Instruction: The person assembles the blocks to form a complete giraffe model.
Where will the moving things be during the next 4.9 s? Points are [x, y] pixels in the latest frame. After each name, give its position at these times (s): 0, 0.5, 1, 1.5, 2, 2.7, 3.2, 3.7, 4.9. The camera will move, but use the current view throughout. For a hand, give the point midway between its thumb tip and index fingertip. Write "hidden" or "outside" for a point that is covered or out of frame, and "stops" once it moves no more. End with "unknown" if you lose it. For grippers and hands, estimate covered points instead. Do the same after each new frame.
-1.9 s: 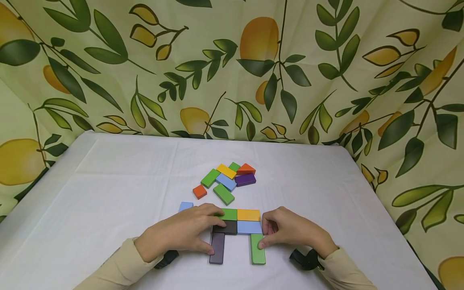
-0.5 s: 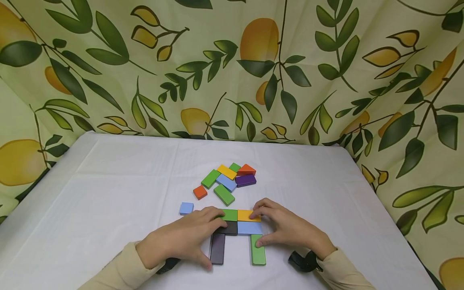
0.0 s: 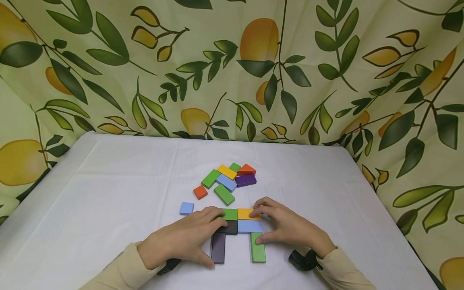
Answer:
light blue square block: [186, 209] [186, 209] [186, 209] [186, 209] [186, 209] [186, 209] [186, 209] [187, 209] [205, 220]
left hand: [223, 249] [224, 246] [224, 246] [225, 252] [225, 250] [210, 220] [194, 218] [189, 214] [209, 227]

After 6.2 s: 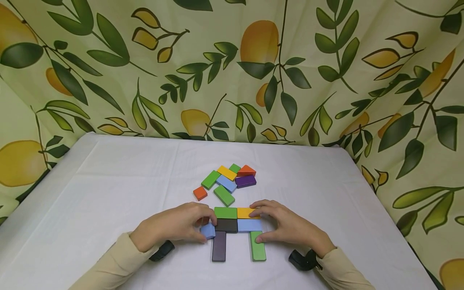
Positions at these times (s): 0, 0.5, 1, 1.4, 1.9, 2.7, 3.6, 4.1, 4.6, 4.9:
light blue square block: [207, 231] [213, 234] [216, 232] [219, 233] [217, 237] [220, 241] [220, 253] [218, 264] [218, 271] [217, 271]
left hand: [212, 237] [218, 239] [221, 238] [222, 240] [217, 238] [219, 244] [217, 260] [215, 270] [214, 279] [218, 280]

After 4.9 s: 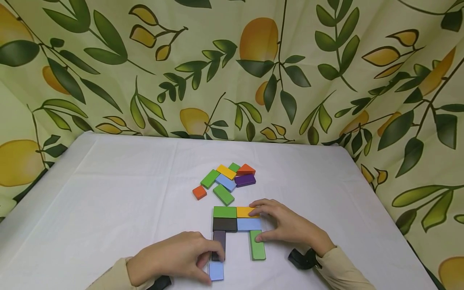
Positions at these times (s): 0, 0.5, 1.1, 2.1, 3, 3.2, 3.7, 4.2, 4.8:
left hand: [217, 279] [221, 279] [222, 277] [225, 264] [224, 269] [223, 273] [222, 277] [225, 249] unknown

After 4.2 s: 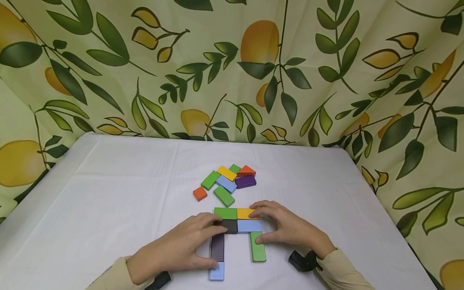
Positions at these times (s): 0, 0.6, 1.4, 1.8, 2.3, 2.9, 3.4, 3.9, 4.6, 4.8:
right hand: [254, 232] [254, 231] [246, 200] [240, 184] [237, 175] [235, 173] stops

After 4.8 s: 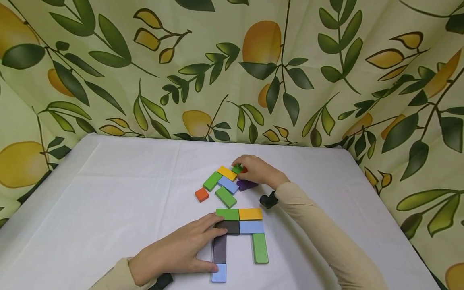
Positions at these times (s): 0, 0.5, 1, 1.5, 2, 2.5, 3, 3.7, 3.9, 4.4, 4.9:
green square block: [238, 169] [239, 167] [243, 175] [246, 183] [250, 192] [252, 200] [252, 209] [255, 220] [256, 222] [255, 225] [259, 230]
right hand: [236, 173] [238, 171] [244, 178] [247, 186] [250, 195] [252, 203] [252, 212] [255, 225] [255, 227] [254, 231] [258, 237]

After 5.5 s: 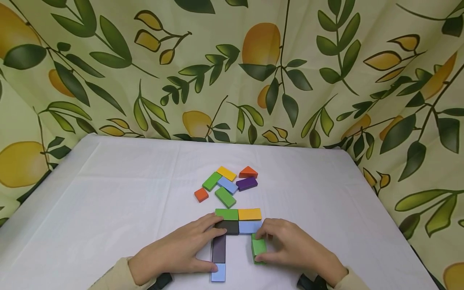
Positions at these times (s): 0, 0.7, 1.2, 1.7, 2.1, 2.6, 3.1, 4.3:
green square block: [259, 246] [262, 266] [263, 270] stops
right hand: [257, 254] [261, 273] [263, 280] [264, 278] [266, 276] [264, 271] [258, 232] [257, 250]

